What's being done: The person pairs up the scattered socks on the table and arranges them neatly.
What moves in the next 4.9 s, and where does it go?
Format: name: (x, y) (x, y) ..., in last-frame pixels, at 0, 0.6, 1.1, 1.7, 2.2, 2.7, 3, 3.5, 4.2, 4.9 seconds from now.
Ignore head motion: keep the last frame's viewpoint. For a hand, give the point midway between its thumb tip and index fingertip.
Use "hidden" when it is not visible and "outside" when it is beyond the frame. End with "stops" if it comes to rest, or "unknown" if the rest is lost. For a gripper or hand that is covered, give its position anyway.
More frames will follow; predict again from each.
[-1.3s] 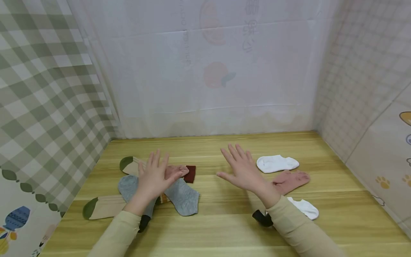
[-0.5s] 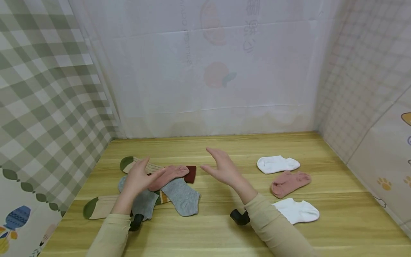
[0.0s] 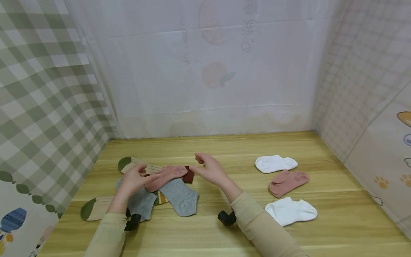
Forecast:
pink ankle sock: (166, 176) (166, 176) (167, 176) (167, 176) (167, 175) (168, 173) (172, 169) (181, 164) (197, 155) (210, 151)
left hand: (155, 170) (154, 177) (154, 180) (155, 182) (156, 183) (158, 176) (160, 171) (169, 166) (186, 156) (201, 151)
right hand: (196, 161) (191, 164) (188, 165) (186, 167) (185, 171) (188, 167) (191, 164) (201, 160) (216, 152) (231, 147)

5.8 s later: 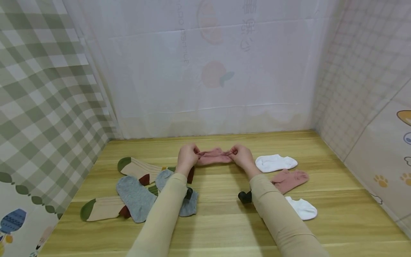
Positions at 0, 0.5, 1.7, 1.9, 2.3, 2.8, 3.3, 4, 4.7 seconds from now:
left hand: (203, 155) (203, 156) (206, 153) (207, 152) (211, 154) (222, 156) (236, 165) (251, 170) (267, 175)
right hand: (234, 155) (235, 156) (236, 153) (236, 153) (236, 152) (241, 153) (252, 157) (273, 159) (294, 157)

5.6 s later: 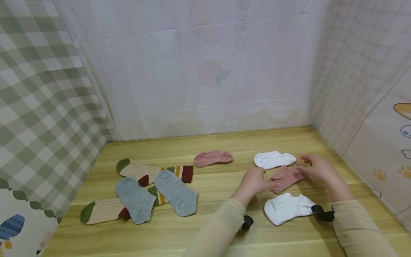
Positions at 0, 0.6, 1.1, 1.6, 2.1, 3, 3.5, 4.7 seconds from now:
pink ankle sock: (286, 178) (284, 178) (282, 180) (282, 181) (278, 174) (254, 157) (236, 152) (214, 153)
right hand: (305, 164) (303, 171) (304, 174) (306, 173) (301, 168) (277, 153) (260, 150) (237, 150)

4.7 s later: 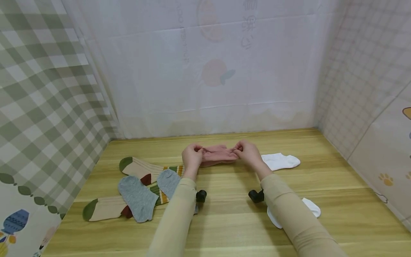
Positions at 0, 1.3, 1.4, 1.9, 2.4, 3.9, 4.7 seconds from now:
pink ankle sock: (215, 163) (215, 163) (215, 163) (215, 163) (220, 160) (218, 154) (218, 149)
pink ankle sock: (217, 153) (217, 155) (218, 155) (218, 155) (217, 155) (217, 149) (217, 145)
left hand: (206, 149) (203, 149) (206, 149) (214, 159) (218, 162) (215, 162) (216, 157)
right hand: (240, 151) (239, 149) (238, 149) (230, 155) (230, 161) (228, 156) (230, 151)

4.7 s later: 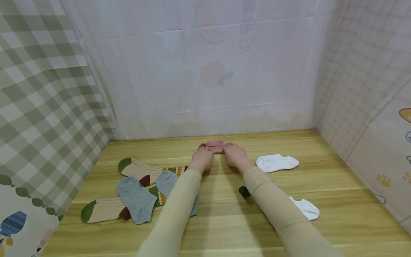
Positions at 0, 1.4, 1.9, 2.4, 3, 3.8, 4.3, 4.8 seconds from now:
pink ankle sock: (216, 150) (225, 149) (219, 147) stops
left hand: (215, 158) (226, 151) (231, 148) (240, 151) (254, 155) (264, 161) (266, 162) (267, 167)
right hand: (229, 152) (233, 148) (238, 147) (248, 147) (268, 143) (294, 152) (300, 158) (300, 163)

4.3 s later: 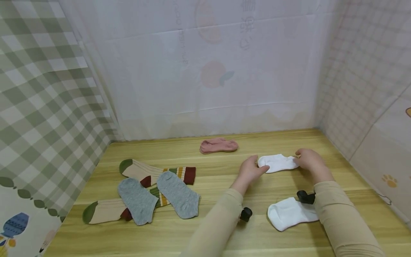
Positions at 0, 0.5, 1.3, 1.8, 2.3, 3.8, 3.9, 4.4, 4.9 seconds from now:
white ankle sock: (277, 163) (278, 165) (275, 168) (268, 163) (254, 157) (225, 159) (224, 159) (222, 161) (221, 161)
left hand: (268, 163) (269, 168) (264, 169) (257, 161) (242, 154) (212, 154) (211, 155) (208, 158) (206, 159)
right hand: (303, 158) (302, 163) (297, 166) (289, 160) (276, 153) (245, 156) (245, 157) (242, 157) (241, 157)

